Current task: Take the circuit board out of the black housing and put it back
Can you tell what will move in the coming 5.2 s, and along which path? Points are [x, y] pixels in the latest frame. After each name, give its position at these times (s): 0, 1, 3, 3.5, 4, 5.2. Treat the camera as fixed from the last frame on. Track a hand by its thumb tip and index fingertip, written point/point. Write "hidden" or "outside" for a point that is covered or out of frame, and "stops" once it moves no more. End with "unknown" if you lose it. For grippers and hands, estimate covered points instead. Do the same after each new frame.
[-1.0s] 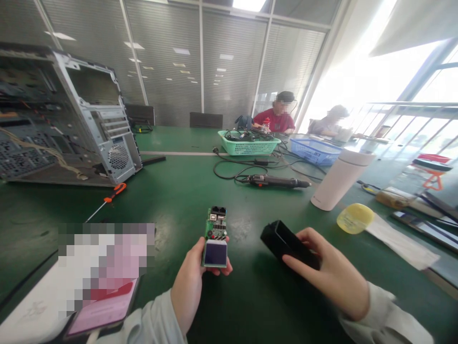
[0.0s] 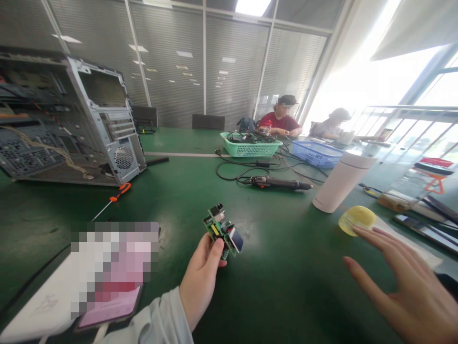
green circuit board with small display: [223, 232] [247, 251] hidden hidden hidden hidden
left hand: [226, 237]/[226, 234] [238, 268]/[226, 231] unknown

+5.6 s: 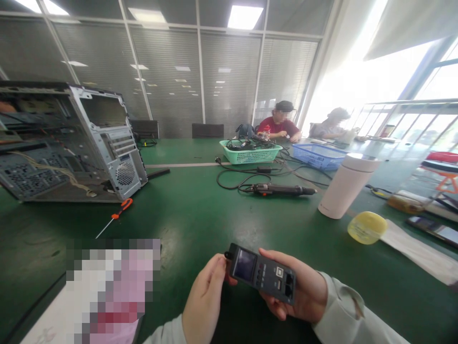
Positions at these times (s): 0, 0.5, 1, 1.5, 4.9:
green circuit board with small display: hidden [252, 260] [256, 267] [251, 274] [227, 247]
black housing: [261, 273] [254, 263] [261, 270] [269, 297] hidden
left hand: [226, 254]/[234, 274] [238, 271]/[235, 254] [248, 279]/[240, 273] [238, 272]/[239, 268] [223, 251]/[228, 250]
right hand: [258, 251]/[254, 283] [258, 270]/[251, 243] [260, 261]/[262, 258] [258, 251]/[252, 251] [337, 261]/[332, 235]

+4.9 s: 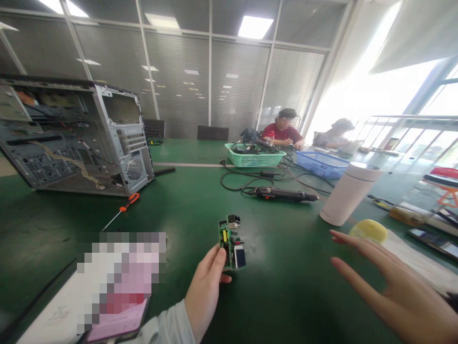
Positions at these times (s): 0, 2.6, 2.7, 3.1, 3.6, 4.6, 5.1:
green circuit board with small display: [232, 244] hidden hidden hidden [331, 249] [247, 250] hidden
black housing: hidden [440, 308] [440, 308] [377, 276] [329, 252] [252, 264] [260, 280]
left hand: [229, 246]/[232, 247] [242, 288]/[256, 281] [242, 289]/[256, 281] [241, 290]/[255, 281] [238, 287]/[240, 248] [233, 260]/[232, 243] [219, 257]/[232, 266]

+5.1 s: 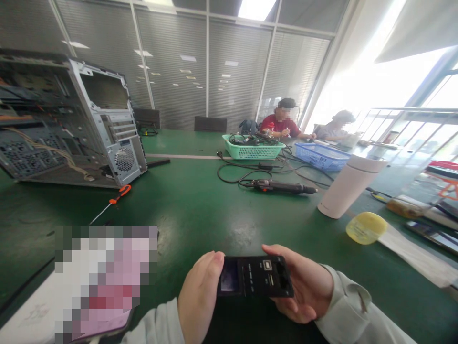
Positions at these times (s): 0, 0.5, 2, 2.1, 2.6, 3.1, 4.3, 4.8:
green circuit board with small display: hidden hidden [247, 270] [247, 272] [243, 275] [213, 241] [217, 240] [218, 245]
black housing: [253, 276] [249, 260] [265, 297] [265, 297] [268, 297] [269, 236] hidden hidden
left hand: [211, 252]/[225, 260] [226, 253]/[229, 247] [244, 282]/[238, 280] [246, 284]/[239, 280] [232, 262]/[237, 280] [203, 236]/[225, 249] [206, 239]/[218, 240] [210, 239]/[223, 250]
right hand: [260, 248]/[280, 296] [259, 237]/[242, 256] [255, 265]/[251, 262] [255, 267]/[251, 264] [256, 268]/[246, 236] [270, 223]/[273, 225] unknown

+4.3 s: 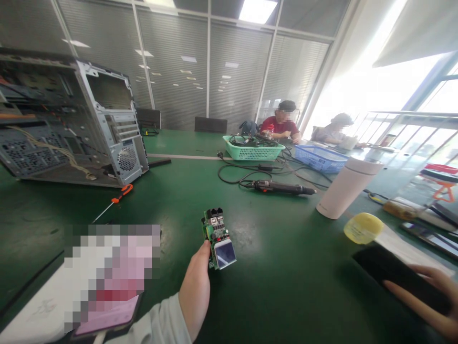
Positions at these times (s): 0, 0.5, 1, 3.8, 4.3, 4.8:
green circuit board with small display: [220, 239] [220, 243] [223, 235] hidden hidden [339, 256]
black housing: hidden hidden [457, 323] [457, 323] [386, 288] [341, 265]
left hand: [208, 237]/[220, 239] [213, 237]/[225, 248] [219, 237]/[221, 240] [235, 284]/[246, 266] [234, 285]/[245, 266] [233, 278]/[235, 243]

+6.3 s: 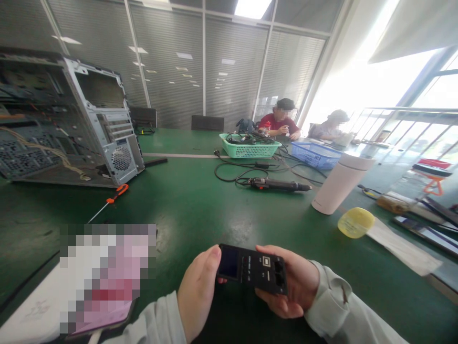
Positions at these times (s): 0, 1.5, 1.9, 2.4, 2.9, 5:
green circuit board with small display: hidden [247, 251] [243, 260] [237, 261] [224, 244] [226, 249]
black housing: [251, 269] [260, 260] [264, 280] [262, 290] [265, 229] [439, 293]
left hand: [215, 244]/[224, 264] [231, 250]/[230, 252] [230, 256]/[230, 250] [230, 248]/[230, 269] [205, 236]/[216, 247] [221, 246]/[233, 253]
right hand: [257, 247]/[271, 296] [250, 259]/[251, 241] [254, 251]/[254, 249] [253, 262]/[246, 233] [266, 221]/[273, 221] unknown

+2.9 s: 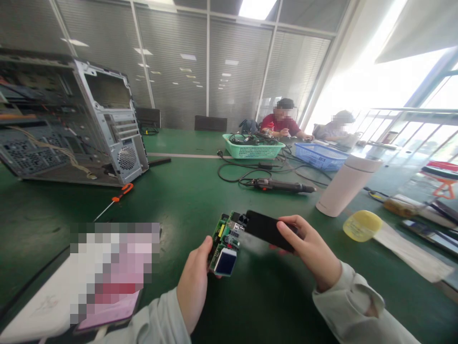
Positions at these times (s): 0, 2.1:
black housing: [270, 230] [452, 300]
left hand: [209, 236]/[220, 247] [225, 246]/[236, 254]

